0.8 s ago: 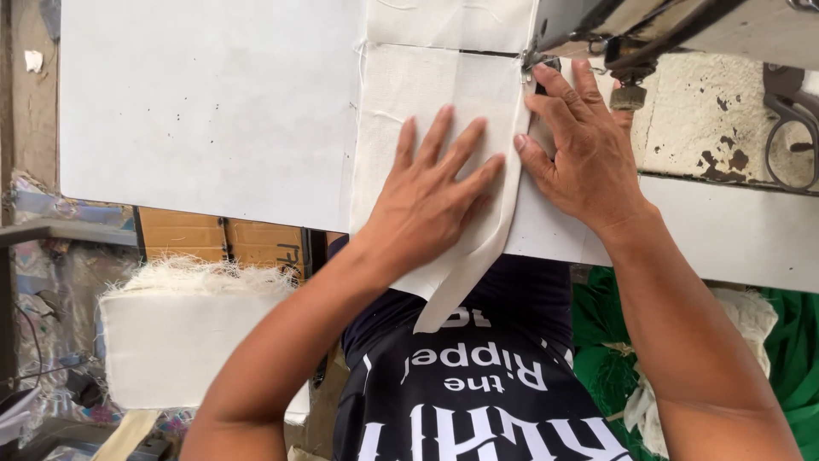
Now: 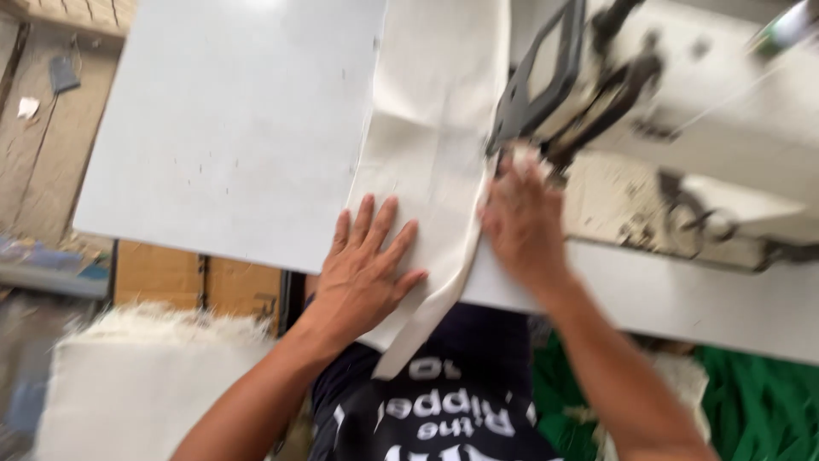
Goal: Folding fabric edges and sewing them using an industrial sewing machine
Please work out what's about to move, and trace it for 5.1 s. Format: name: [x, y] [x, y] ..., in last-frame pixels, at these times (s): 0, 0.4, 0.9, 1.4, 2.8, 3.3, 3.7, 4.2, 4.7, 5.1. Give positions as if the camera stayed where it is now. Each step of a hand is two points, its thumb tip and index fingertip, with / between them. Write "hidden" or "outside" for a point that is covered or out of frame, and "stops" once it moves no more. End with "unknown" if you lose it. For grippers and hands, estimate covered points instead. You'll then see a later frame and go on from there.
white fabric panel with folded edge: [416, 224] [374, 157] [321, 185] [307, 202] [317, 197] [357, 267] [415, 292] [429, 296] [429, 303] [422, 299]
left hand: [425, 275]/[413, 226] [339, 182]/[322, 174] [308, 266]/[293, 259] [279, 291]/[281, 287] [289, 288]/[279, 282] [387, 298]/[395, 290] [478, 228]/[486, 220] [462, 350]/[478, 342] [452, 288]/[474, 273] [482, 294]/[495, 249]
right hand: [485, 207]/[493, 187] [369, 230]/[366, 220] [325, 261]/[318, 247] [323, 276]/[319, 270] [301, 283]/[297, 282] [376, 402]/[374, 388] [464, 434]/[455, 424] [477, 443]/[464, 432] [485, 450]/[470, 434] [477, 437]/[466, 425]

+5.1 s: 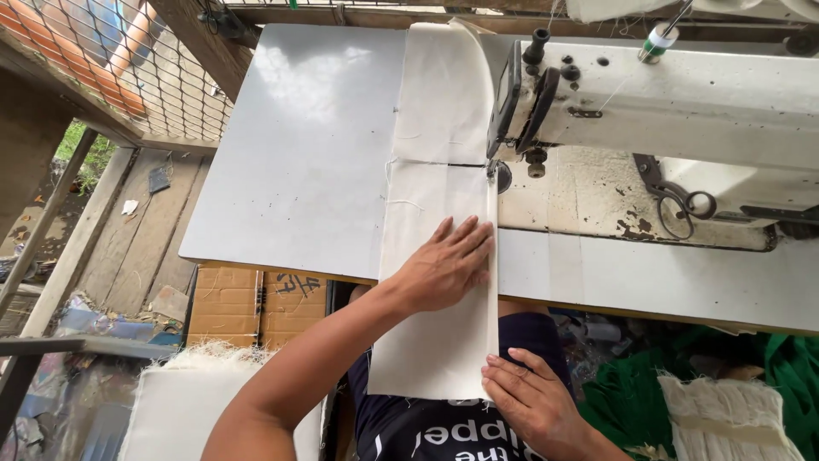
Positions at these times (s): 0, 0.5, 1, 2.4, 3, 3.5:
white fabric panel with folded edge: [435, 278] [438, 281] [441, 279] [439, 224] [443, 157] [442, 135]
left hand: [486, 273]/[495, 238] [490, 272]/[501, 236] [499, 318]/[516, 266] [468, 262]/[479, 248] [473, 181]/[482, 167] [473, 197]/[477, 197]
right hand: [493, 393]/[483, 382] [497, 400]/[487, 384] [495, 400]/[489, 384] [489, 328]/[480, 325] [485, 235]/[481, 235] [481, 218]/[485, 198]

